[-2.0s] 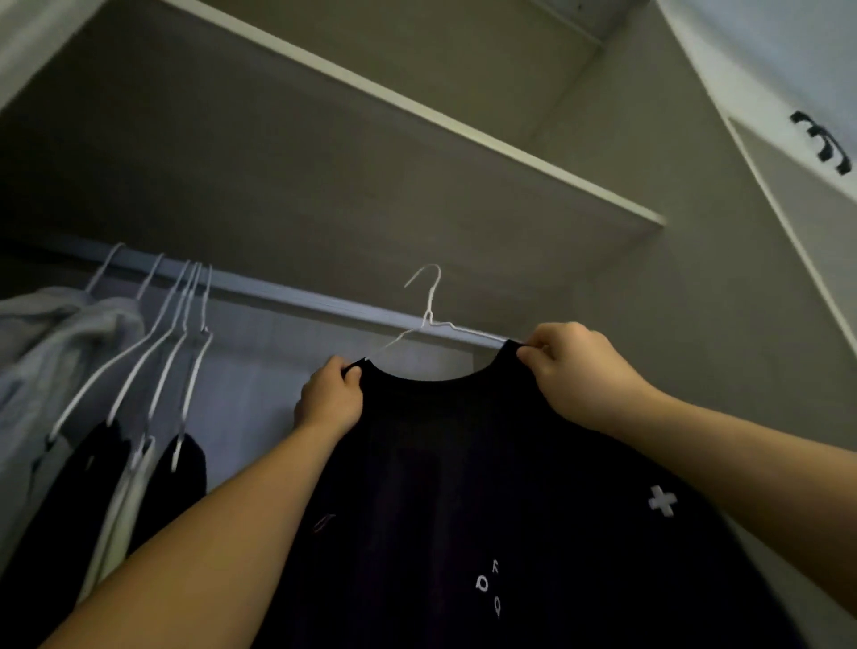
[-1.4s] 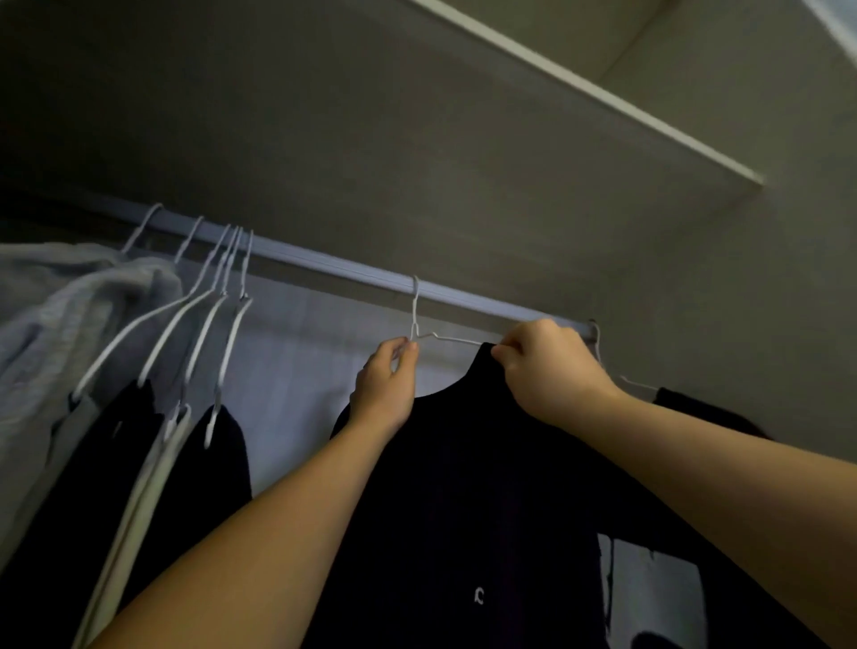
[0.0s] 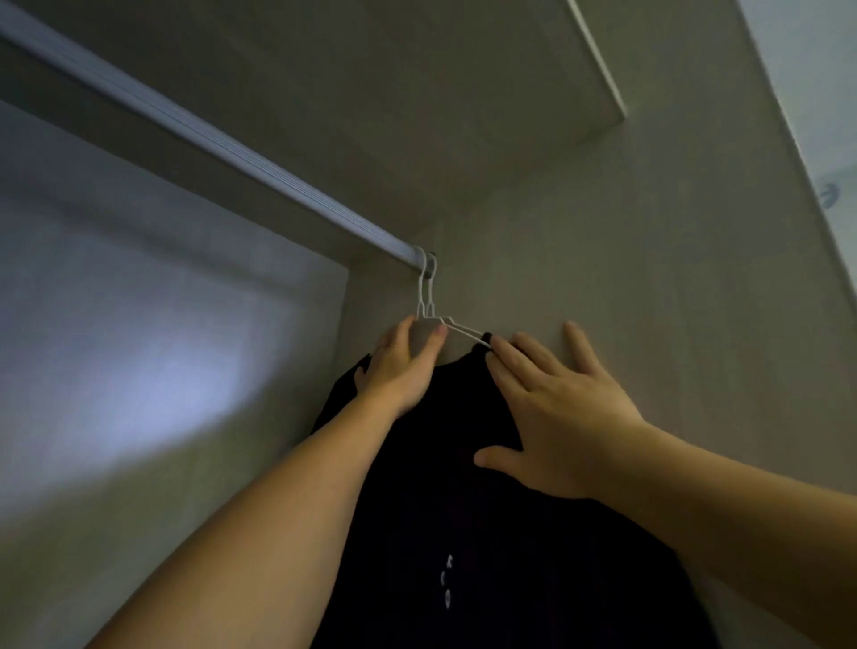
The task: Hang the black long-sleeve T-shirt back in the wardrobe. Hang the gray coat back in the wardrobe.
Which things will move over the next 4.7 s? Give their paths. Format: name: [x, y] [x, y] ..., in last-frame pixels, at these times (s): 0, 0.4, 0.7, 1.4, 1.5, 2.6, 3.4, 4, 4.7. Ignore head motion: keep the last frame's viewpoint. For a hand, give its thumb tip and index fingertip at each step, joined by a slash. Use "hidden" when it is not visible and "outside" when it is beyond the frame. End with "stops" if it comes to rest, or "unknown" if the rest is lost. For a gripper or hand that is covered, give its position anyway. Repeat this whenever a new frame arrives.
black long-sleeve T-shirt on hanger: [462, 529] [466, 542] [485, 605] stops
left hand: [441, 323]/[413, 315] [441, 332]/[417, 317] [478, 388]/[448, 351] unknown
right hand: [470, 447]/[485, 339] [474, 439]/[489, 345] [571, 504]/[570, 414] unknown

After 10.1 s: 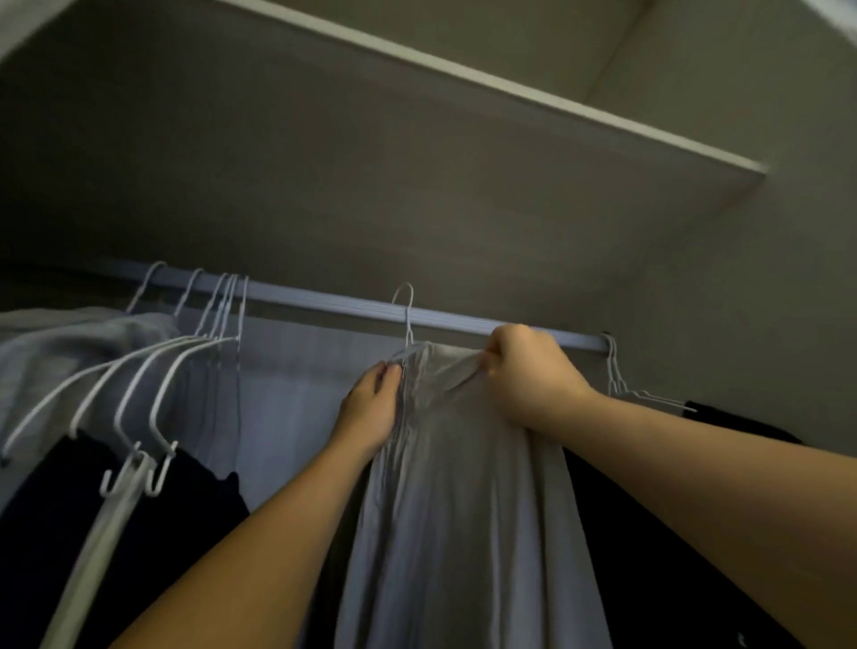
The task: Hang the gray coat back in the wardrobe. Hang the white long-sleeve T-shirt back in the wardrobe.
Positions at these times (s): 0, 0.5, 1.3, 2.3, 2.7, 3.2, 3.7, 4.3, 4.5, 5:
gray zip-up coat on hanger: [462, 522] [477, 562] [654, 582] hidden hidden hidden hidden hidden hidden hidden
left hand: [398, 363]/[391, 364] [414, 376]/[417, 371] [571, 392]/[546, 382] [718, 449]/[661, 403] unknown
right hand: [487, 354]/[491, 364] [483, 385]/[491, 368] [627, 497]/[604, 413] outside/[817, 460] unknown

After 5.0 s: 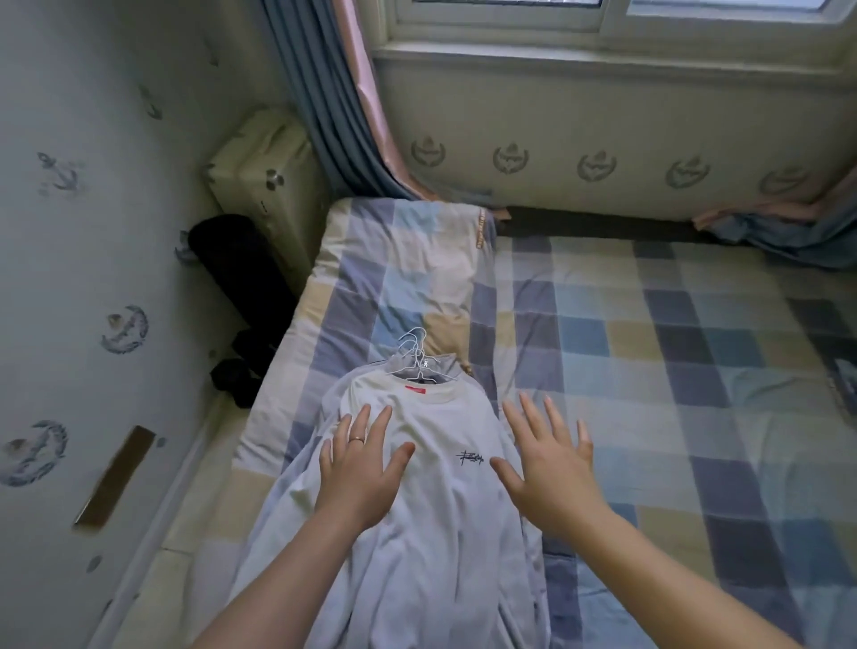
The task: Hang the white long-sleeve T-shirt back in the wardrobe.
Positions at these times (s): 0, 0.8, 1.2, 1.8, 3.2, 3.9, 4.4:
white long-sleeve T-shirt on hanger: [428, 522] [428, 522] [424, 509] [415, 544] outside outside hidden
left hand: [411, 438]/[387, 403] [386, 399]/[375, 381] [380, 377]/[373, 375] [370, 401]/[369, 402] outside unknown
right hand: [494, 448]/[509, 394] [443, 416]/[453, 393] [447, 396]/[459, 377] [487, 417]/[487, 426] unknown

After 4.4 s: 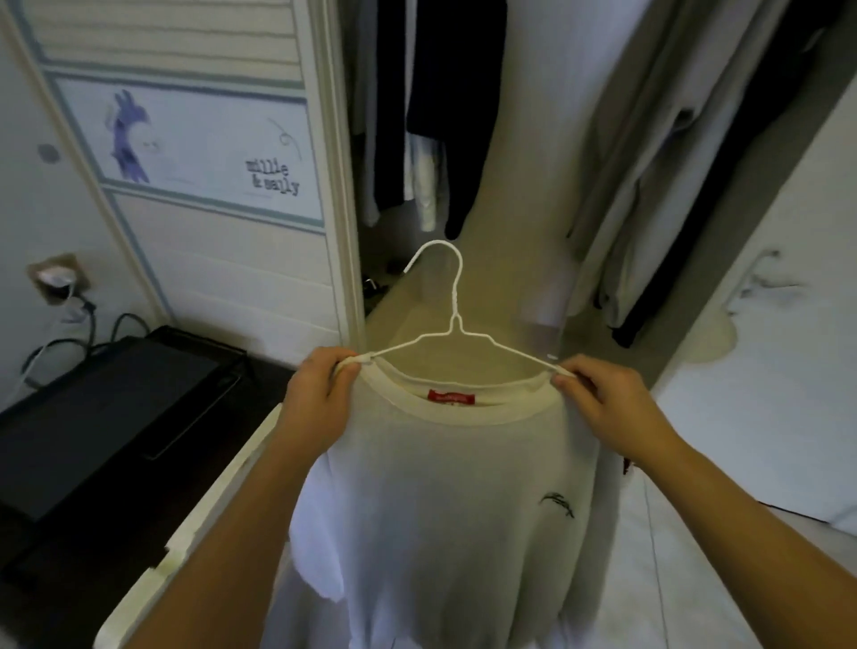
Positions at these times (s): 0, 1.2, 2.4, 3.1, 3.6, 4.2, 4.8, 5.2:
white long-sleeve T-shirt on hanger: [455, 522] [637, 77] outside outside outside outside [696, 3] [696, 3]
left hand: [353, 362]/[359, 360] outside outside outside outside outside outside outside
right hand: [554, 378]/[555, 387] outside outside outside outside outside outside outside

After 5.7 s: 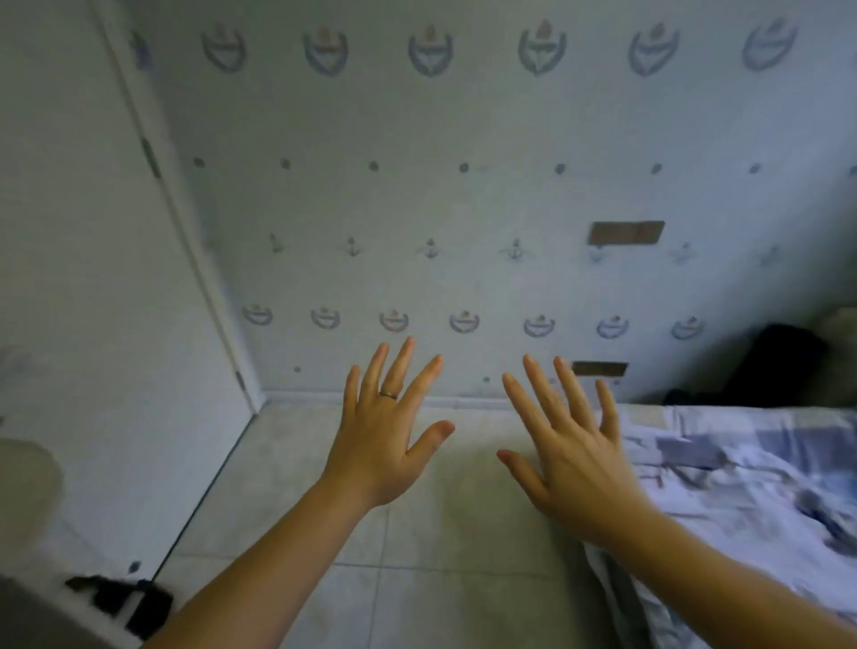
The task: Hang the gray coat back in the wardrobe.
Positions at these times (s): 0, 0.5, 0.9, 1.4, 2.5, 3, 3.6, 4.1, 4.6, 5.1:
gray coat with dark ribbed collar on hanger: [737, 515] [737, 515] [737, 515] [737, 515] [737, 515] [779, 516] [804, 445] [845, 533] outside outside
left hand: [450, 415]/[438, 354] [625, 405]/[625, 377] [735, 411]/[740, 398] [842, 426]/[841, 420] [794, 494]/[801, 484] [810, 480]/[797, 472] outside outside outside unknown
right hand: [498, 449]/[510, 382] [673, 447]/[710, 422] [789, 462]/[844, 456] outside [839, 559]/outside outside outside outside outside outside

